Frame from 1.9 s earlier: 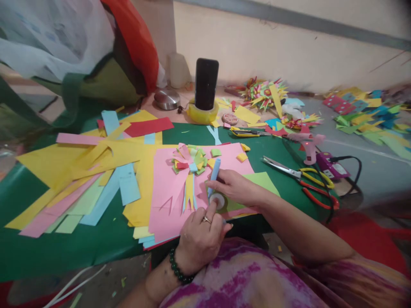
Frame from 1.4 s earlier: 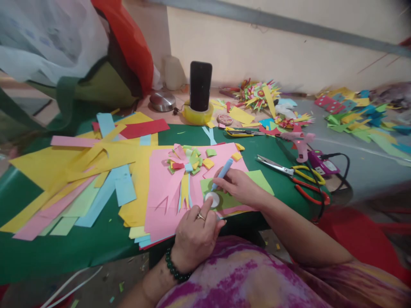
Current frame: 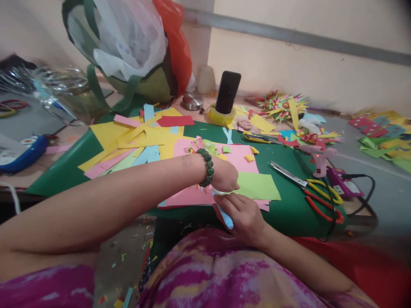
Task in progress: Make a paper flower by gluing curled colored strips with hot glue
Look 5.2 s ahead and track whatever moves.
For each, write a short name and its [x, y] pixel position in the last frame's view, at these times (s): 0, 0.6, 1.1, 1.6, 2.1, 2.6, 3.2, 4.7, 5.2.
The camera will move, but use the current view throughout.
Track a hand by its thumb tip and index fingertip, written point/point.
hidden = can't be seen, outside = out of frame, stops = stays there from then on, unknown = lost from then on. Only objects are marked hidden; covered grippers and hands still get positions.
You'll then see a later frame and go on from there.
light blue pen: [225, 216] [237, 214] [288, 193] [283, 197] [278, 196] [311, 181] [295, 181] [275, 165] [264, 152]
light green paper sheet: [249, 186] [249, 186] [249, 186] [249, 186] [249, 186] [249, 186] [249, 186] [230, 166] [221, 138]
left hand: [235, 188]/[222, 197] [231, 191]/[224, 199] [237, 182]/[222, 189] [241, 190]/[229, 200] [241, 191]/[237, 201] [226, 170]/[222, 164] [247, 159]/[236, 151] [228, 163]/[225, 155] [214, 148]/[211, 139]
right hand: [219, 204]/[210, 199] [227, 206]/[219, 203] [269, 188]/[267, 186] [268, 195]/[259, 192] [273, 193]/[260, 191] [298, 177]/[292, 171] [253, 199]/[251, 185] [277, 175]/[277, 167] [314, 186]/[304, 178]

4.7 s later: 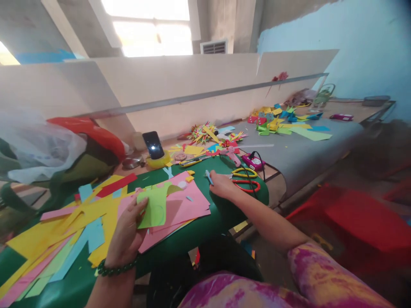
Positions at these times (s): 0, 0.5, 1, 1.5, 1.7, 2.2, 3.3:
light blue pen: [209, 177] [194, 170] stops
light green paper sheet: [155, 201] [142, 185] [152, 193] [158, 195] stops
left hand: [151, 200]/[147, 196] [139, 195]/[132, 190] [149, 194]/[143, 194] [155, 196]/[154, 192] [155, 196]/[154, 191] [156, 198]/[154, 193] [157, 207]/[155, 195]
right hand: [211, 183]/[210, 178] [237, 177]/[232, 174] [222, 179]/[220, 177] [205, 176]/[203, 173] [204, 170]/[205, 171] [204, 168]/[202, 166] [204, 167]/[205, 167]

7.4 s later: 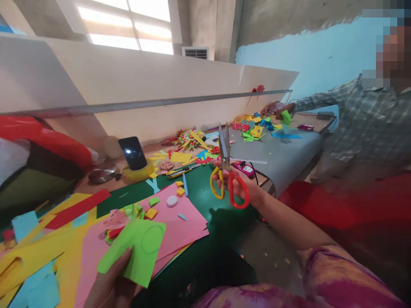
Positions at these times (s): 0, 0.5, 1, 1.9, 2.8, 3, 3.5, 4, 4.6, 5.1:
light green paper sheet: [136, 248] [119, 236] [104, 253] [118, 250] [117, 256] [120, 255] [117, 257] [145, 239] [135, 244] [129, 252]
scissors with red and yellow handles: [227, 169] [240, 190] [199, 244] [196, 244] [193, 245] [194, 246] [193, 246] [196, 244] [197, 241] [196, 245]
left hand: [135, 242]/[136, 230] [134, 234]/[125, 217] [145, 241]/[141, 235] [152, 240]/[148, 233] [149, 246]/[148, 238] [149, 246]/[150, 238] [152, 248]/[149, 243] [164, 236]/[164, 239] [162, 240]/[163, 239] [158, 246]/[159, 248]
right hand: [231, 180]/[210, 165] [249, 196]/[217, 187] [196, 261]/[184, 247] [193, 262]/[179, 249] [191, 258]/[178, 251] [192, 257]/[179, 252] [190, 257]/[181, 254] [191, 258]/[185, 252] [194, 255]/[183, 248] [193, 257]/[184, 255]

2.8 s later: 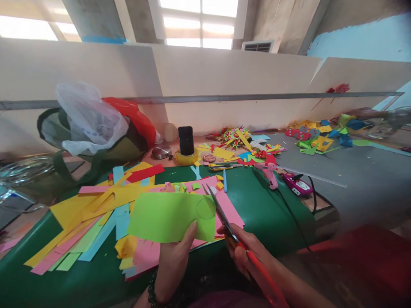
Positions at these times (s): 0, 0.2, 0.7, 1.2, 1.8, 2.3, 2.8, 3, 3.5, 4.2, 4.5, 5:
light green paper sheet: [172, 216] [174, 217] [170, 217] [191, 213] [185, 214] [180, 218] [180, 219] [179, 219] [180, 219] [182, 218] [182, 218] [178, 217]
scissors with red and yellow handles: [234, 238] [234, 238] [233, 238] [238, 238] [239, 236] [238, 239] [238, 240] [238, 240] [241, 246] [244, 249] [245, 251] [246, 254]
left hand: [197, 220]/[192, 213] [196, 220]/[193, 214] [197, 223]/[191, 218] [207, 218]/[204, 220] [207, 220]/[205, 220] [203, 223]/[201, 226] [201, 225]/[199, 217] [200, 226]/[197, 216] [198, 228]/[196, 221] [192, 220]/[187, 208] stops
right hand: [235, 249]/[215, 236] [235, 248]/[215, 237] [233, 247]/[217, 240] [237, 248]/[223, 240] [238, 247]/[220, 236] [237, 248]/[222, 242] [237, 251]/[222, 243] [236, 251]/[223, 246] [239, 255]/[234, 257] [250, 263]/[228, 253] [250, 266]/[232, 259] [251, 270]/[243, 271]

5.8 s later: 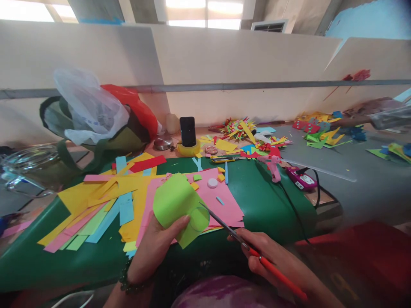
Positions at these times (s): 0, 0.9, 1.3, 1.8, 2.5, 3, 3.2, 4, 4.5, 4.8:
light green paper sheet: [179, 205] [180, 207] [182, 209] [186, 211] [187, 200] [186, 201] [187, 201] [191, 201] [194, 203] [199, 199]
scissors with red and yellow handles: [243, 242] [244, 247] [246, 251] [249, 252] [237, 242] [238, 243] [238, 243] [241, 243] [244, 246] [243, 246]
left hand: [190, 213]/[186, 197] [190, 218]/[190, 203] [190, 221]/[191, 204] [191, 220]/[198, 202] [199, 208]/[192, 197] [199, 207]/[196, 191] [199, 207]/[196, 191] [206, 211]/[204, 204] [208, 214]/[208, 205] [206, 212]/[207, 207]
right hand: [242, 258]/[231, 252] [242, 261]/[240, 262] [244, 270]/[245, 269] [251, 267]/[242, 267] [232, 256]/[228, 252] [232, 256]/[232, 257] [233, 254]/[229, 256] [237, 259]/[240, 260] [242, 261]/[247, 265] [240, 262]/[248, 264]

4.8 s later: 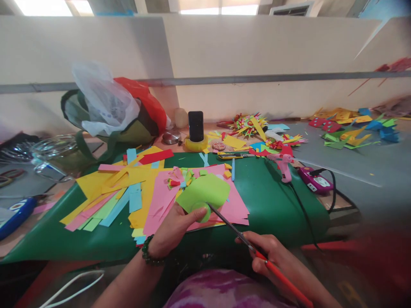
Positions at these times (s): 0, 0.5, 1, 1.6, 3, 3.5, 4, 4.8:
light green paper sheet: [204, 193] [205, 198] [208, 199] [215, 197] [218, 203] [221, 205] [226, 206] [233, 209]
left hand: [210, 206]/[212, 201] [214, 211]/[216, 199] [216, 213]/[217, 202] [213, 216]/[216, 205] [213, 216]/[217, 217] [214, 213]/[217, 212] [214, 213]/[217, 211] [217, 221]/[215, 223]
right hand: [242, 258]/[250, 261] [241, 263]/[248, 260] [243, 263]/[248, 261] [247, 265]/[249, 265] [242, 268]/[246, 263] [245, 269]/[244, 261] [245, 262]/[244, 261] [245, 267]/[242, 259]

